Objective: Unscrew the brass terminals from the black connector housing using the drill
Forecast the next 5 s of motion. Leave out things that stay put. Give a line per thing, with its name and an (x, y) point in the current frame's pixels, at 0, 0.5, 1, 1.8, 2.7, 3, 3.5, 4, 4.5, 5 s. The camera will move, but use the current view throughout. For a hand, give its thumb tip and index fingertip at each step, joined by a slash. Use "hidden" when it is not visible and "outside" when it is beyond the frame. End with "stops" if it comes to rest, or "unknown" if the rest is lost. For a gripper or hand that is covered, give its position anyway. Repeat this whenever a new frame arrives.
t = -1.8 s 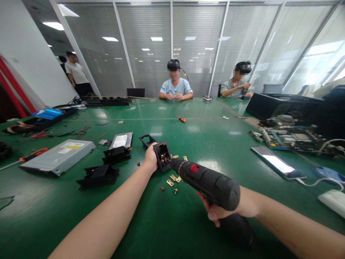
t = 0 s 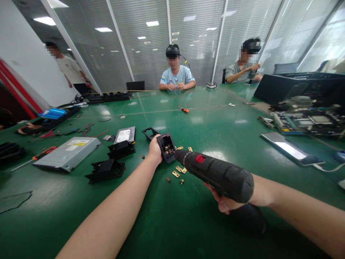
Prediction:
right hand: (223, 220)/(209, 198) (223, 222)/(198, 184) (223, 222)/(206, 191) (225, 225)/(205, 188) (223, 224)/(193, 178) (224, 223)/(207, 190) (221, 222)/(211, 194) (222, 223)/(213, 194) (222, 224)/(208, 190) (223, 223)/(215, 196)

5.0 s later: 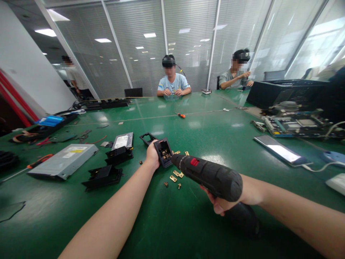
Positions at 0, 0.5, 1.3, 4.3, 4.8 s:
right hand: (217, 224)/(211, 199) (218, 224)/(208, 202) (219, 227)/(199, 191) unknown

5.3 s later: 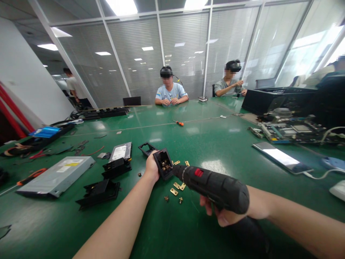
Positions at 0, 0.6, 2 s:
right hand: (224, 241)/(207, 209) (214, 218)/(201, 192) (217, 227)/(210, 206)

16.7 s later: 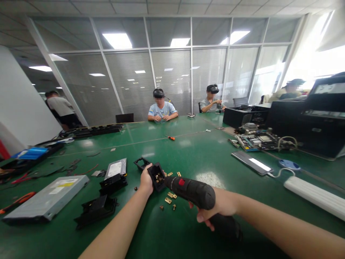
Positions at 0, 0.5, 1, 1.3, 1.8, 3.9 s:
black cordless drill: (192, 192) (196, 194) (196, 200) (194, 198) (200, 195) hidden
right hand: (201, 229)/(194, 209) (202, 230)/(192, 206) (206, 235)/(192, 212) (198, 222)/(195, 212) (191, 213)/(193, 215) unknown

